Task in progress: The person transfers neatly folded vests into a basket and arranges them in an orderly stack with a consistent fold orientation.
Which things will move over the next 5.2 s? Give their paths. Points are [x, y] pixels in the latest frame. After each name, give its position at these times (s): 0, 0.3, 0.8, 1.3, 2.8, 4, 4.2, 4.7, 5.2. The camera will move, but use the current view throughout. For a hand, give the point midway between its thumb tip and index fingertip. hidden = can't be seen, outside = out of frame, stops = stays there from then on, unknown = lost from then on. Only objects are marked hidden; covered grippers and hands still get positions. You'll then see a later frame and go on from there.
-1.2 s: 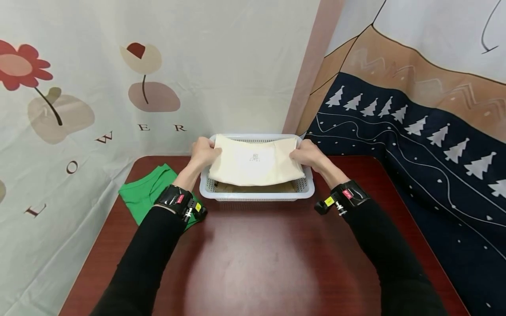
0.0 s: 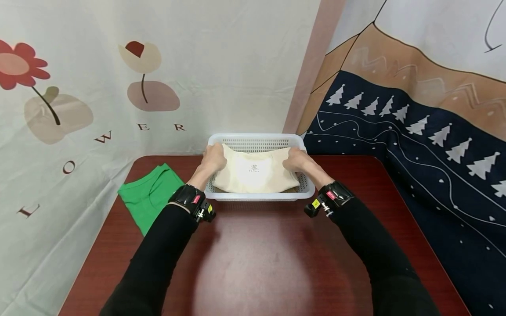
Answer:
left hand: [222, 157] [222, 158] [223, 157] [224, 159] [233, 159] [229, 141] [229, 139] [228, 134] [214, 131]
right hand: [290, 162] [290, 163] [289, 165] [288, 166] [284, 163] [287, 147] [288, 144] [285, 141] [271, 138]

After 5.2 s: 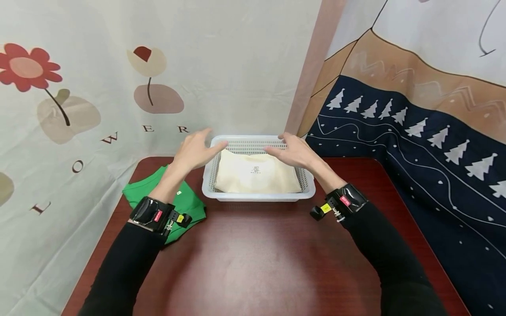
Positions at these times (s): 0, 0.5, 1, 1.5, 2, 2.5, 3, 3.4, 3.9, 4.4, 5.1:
folded green vest: [173, 200] [173, 200] [173, 200] [173, 200] [173, 200] [173, 200] [173, 200] [173, 200] [156, 201] [155, 208] [154, 211]
left hand: [218, 135] [197, 135] [170, 146] [147, 159] [142, 166] [143, 170] [143, 173] [144, 175] [147, 176] [145, 185] [144, 193]
right hand: [274, 141] [260, 137] [231, 140] [204, 152] [185, 171] [172, 200] [179, 205] [184, 204] [189, 204] [195, 215] [192, 215]

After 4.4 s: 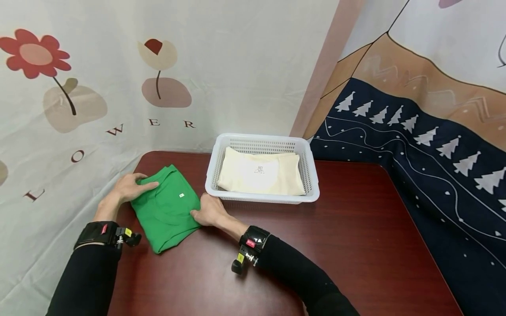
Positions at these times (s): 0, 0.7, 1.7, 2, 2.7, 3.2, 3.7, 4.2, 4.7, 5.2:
folded green vest: [166, 208] [165, 212] [162, 215] [162, 215] [162, 215] [157, 213] [150, 205] [154, 191] [168, 177] [189, 165]
left hand: [149, 179] [148, 188] [142, 198] [141, 198] [144, 196] [135, 188] [125, 176] [129, 168] [139, 155] [156, 147]
right hand: [197, 212] [194, 211] [192, 208] [190, 215] [190, 221] [186, 217] [178, 211] [185, 194] [203, 177] [225, 161]

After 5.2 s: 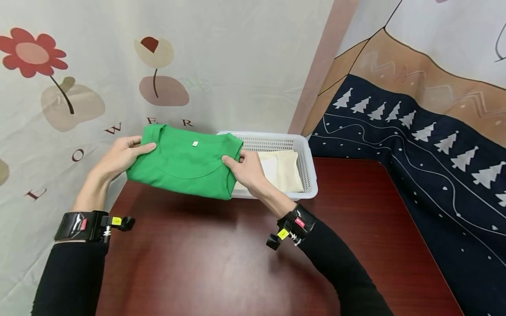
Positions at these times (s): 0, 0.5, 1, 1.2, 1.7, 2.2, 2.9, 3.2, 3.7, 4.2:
folded green vest: [186, 162] [210, 154] [239, 148] [250, 147] [264, 145] [263, 147] [262, 156] [261, 161] [260, 162] [259, 165]
left hand: [154, 145] [174, 141] [203, 137] [211, 138] [221, 136] [223, 140] [227, 149] [228, 153] stops
right hand: [223, 159] [249, 148] [278, 138] [289, 136] [301, 135] [298, 140] [294, 151] [293, 155] stops

